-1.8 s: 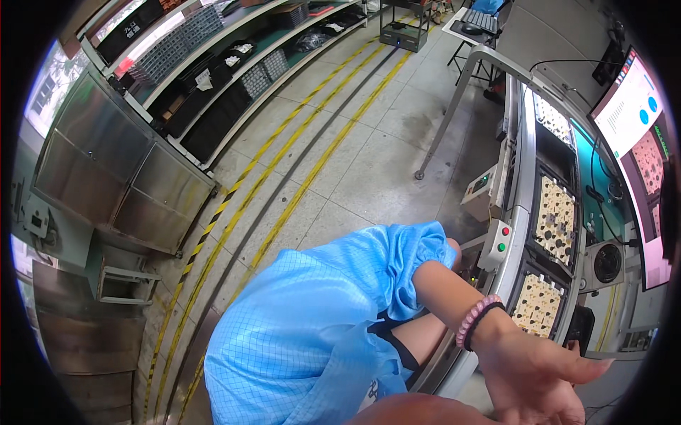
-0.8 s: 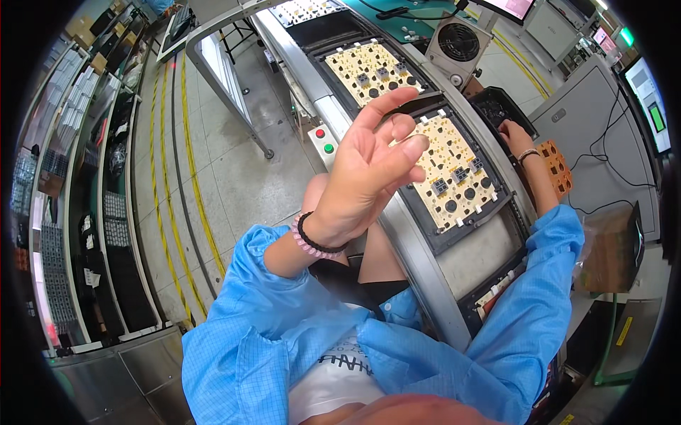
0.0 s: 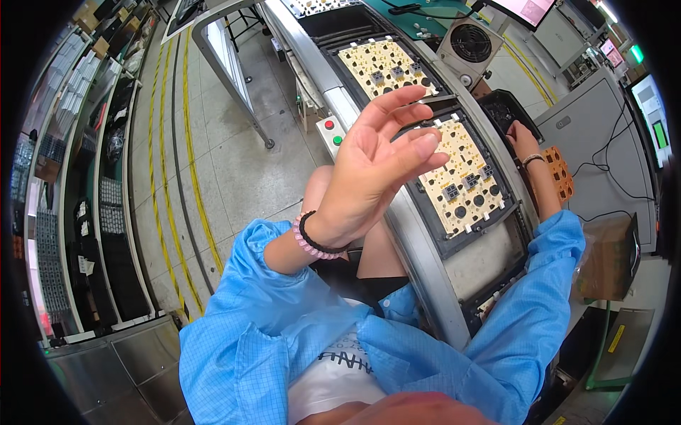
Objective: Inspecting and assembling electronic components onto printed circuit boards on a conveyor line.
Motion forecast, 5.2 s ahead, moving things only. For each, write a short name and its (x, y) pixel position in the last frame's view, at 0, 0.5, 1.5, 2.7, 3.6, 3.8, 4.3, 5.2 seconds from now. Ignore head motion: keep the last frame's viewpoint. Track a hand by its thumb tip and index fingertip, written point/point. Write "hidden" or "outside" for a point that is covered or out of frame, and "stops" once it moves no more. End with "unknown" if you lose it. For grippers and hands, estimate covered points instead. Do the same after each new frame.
small black component: hidden hidden (469, 167) (446, 213) (444, 216) (448, 217) hidden hidden
left hand: (429, 145)/(416, 87) (418, 141)/(417, 79) (458, 158)/(475, 172) (437, 214)/(446, 207) (437, 217)/(446, 210) (440, 218)/(448, 212) (442, 219)/(453, 214) (431, 204)/(442, 197)
right hand: (508, 134)/(512, 131) (509, 130)/(513, 126) (473, 180)/(480, 174) (487, 197)/(491, 194) (501, 138)/(501, 134) (483, 107)/(484, 103) (489, 103)/(493, 101) (477, 210)/(479, 203)

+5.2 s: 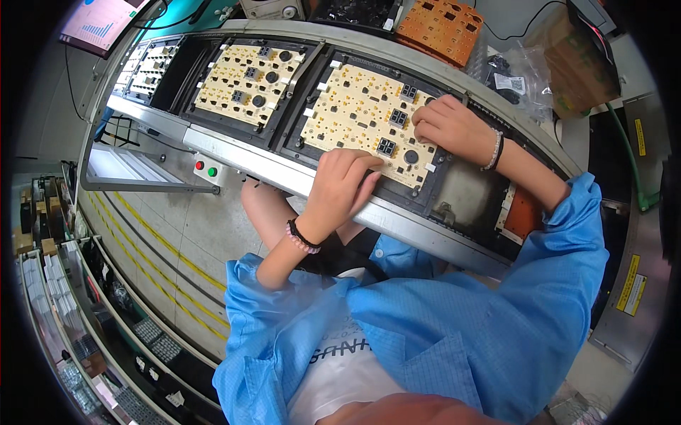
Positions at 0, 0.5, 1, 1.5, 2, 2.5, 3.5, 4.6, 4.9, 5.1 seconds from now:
orange perforated cover plate: (442, 25) (442, 25) (442, 25) (442, 25) (442, 25) (426, 19) (432, 75) (386, 120) stops
left hand: (373, 175)/(379, 161) (342, 90)/(336, 64) (335, 118)/(326, 81) (324, 149)/(315, 106) (398, 192)/(397, 144) (385, 171)/(387, 128) (345, 148)/(334, 105) (328, 163)/(332, 130) (337, 163)/(340, 128) (337, 165)/(341, 129)
right hand: (426, 139)/(423, 131) (468, 131)/(449, 112) (463, 154)/(442, 133) (449, 185)/(429, 163) (426, 136)/(405, 115) (444, 55)/(426, 47) (453, 37)/(450, 34) (444, 110)/(428, 79) (472, 90)/(474, 83) (405, 110)/(404, 106)

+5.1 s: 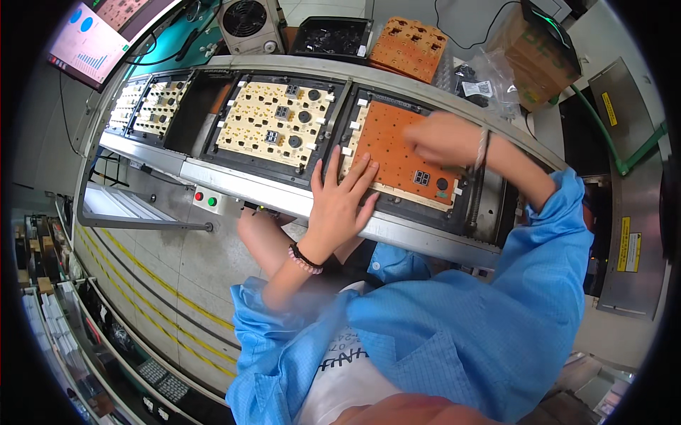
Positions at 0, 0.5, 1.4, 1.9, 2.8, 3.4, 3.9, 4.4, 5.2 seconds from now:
cream circuit board in black carrier: (404, 154) (440, 159) (350, 137) stops
orange perforated cover plate: (410, 152) (444, 158) (315, 117) stops
small black component: hidden hidden hidden hidden hidden (285, 134) (292, 138) (280, 152) (284, 160)
left hand: (373, 196)/(375, 165) (353, 191)/(340, 159) (294, 164)/(296, 140) (291, 161)/(292, 145) (278, 156)/(279, 146) (280, 148)/(270, 131) (286, 147)/(283, 132) (276, 157)/(275, 148) (282, 163)/(277, 154)
right hand: (424, 144)/(422, 139) (458, 185)/(451, 175) (323, 35)/(324, 30) (309, 50)/(305, 43) (295, 33)/(296, 29) (290, 132)/(289, 132) (299, 130)/(299, 130) (332, 104)/(330, 96) (288, 37)/(287, 32)

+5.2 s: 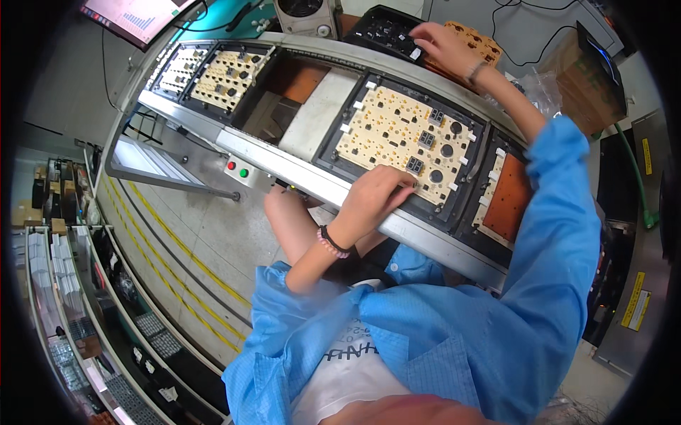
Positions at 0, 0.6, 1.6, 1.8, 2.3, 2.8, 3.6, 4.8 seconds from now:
left hand: (410, 190)/(410, 181) (426, 193)/(428, 183) (426, 189)/(429, 181) (426, 188)/(428, 182) (426, 186)/(429, 179) (370, 114)/(368, 83) (367, 156)/(357, 111) (430, 199)/(428, 170)
right hand: (416, 44)/(413, 38) (391, 35)/(393, 33) (454, 158)/(453, 154) (451, 160)/(447, 154) (463, 146)/(455, 133) (487, 153)/(471, 132) (483, 189)/(461, 162) (464, 127)/(448, 109)

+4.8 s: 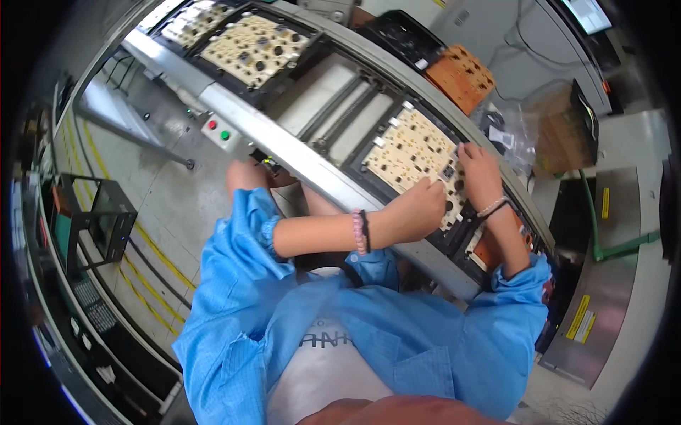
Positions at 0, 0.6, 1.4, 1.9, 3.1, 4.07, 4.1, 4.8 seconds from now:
stack of orange perforated plates: hidden (91, 286) (138, 295) (432, 84) (446, 61) stops
orange perforated cover plate: hidden hidden hidden hidden (467, 75) (440, 176) stops
left hand: (434, 224)/(437, 198) (132, 267)/(110, 276) (138, 313)/(121, 311) (317, 150)/(319, 111) (336, 140)/(347, 132) (379, 204)/(397, 175) (379, 204)/(397, 175) (389, 206)/(407, 175)
right hand: (471, 167)/(462, 148) (478, 146)/(468, 138) (312, 183)/(288, 171) (459, 97)/(438, 86) (501, 92)/(498, 77) (473, 180)/(473, 149) (473, 180)/(473, 148) (455, 171)/(462, 172)

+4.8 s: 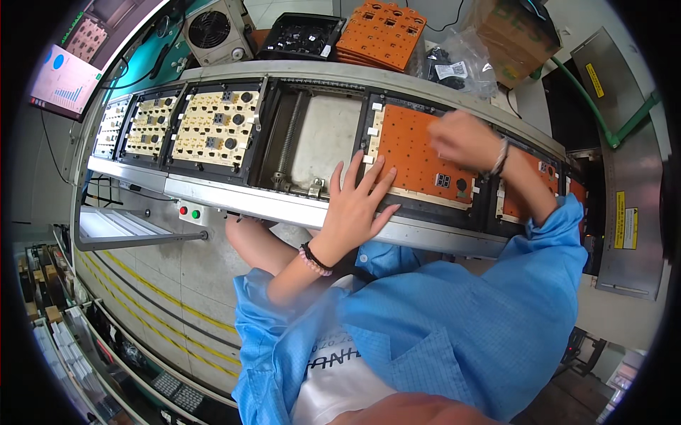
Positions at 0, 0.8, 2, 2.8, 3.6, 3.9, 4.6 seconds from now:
cream circuit board in black carrier: (424, 154) (421, 162) (339, 142) stops
orange perforated cover plate: (428, 152) (423, 160) (339, 136) stops
left hand: (392, 207)/(394, 170) (184, 143)/(166, 139) (181, 157)/(168, 140) (199, 120)/(223, 112) (219, 160)/(220, 150) (217, 163)/(216, 152) (216, 165)/(213, 152)
right hand: (440, 140)/(447, 137) (414, 127)/(421, 124) (240, 47)/(241, 44) (213, 121)/(202, 121) (259, 93)/(259, 89) (258, 99)/(250, 92) (261, 102)/(257, 95)

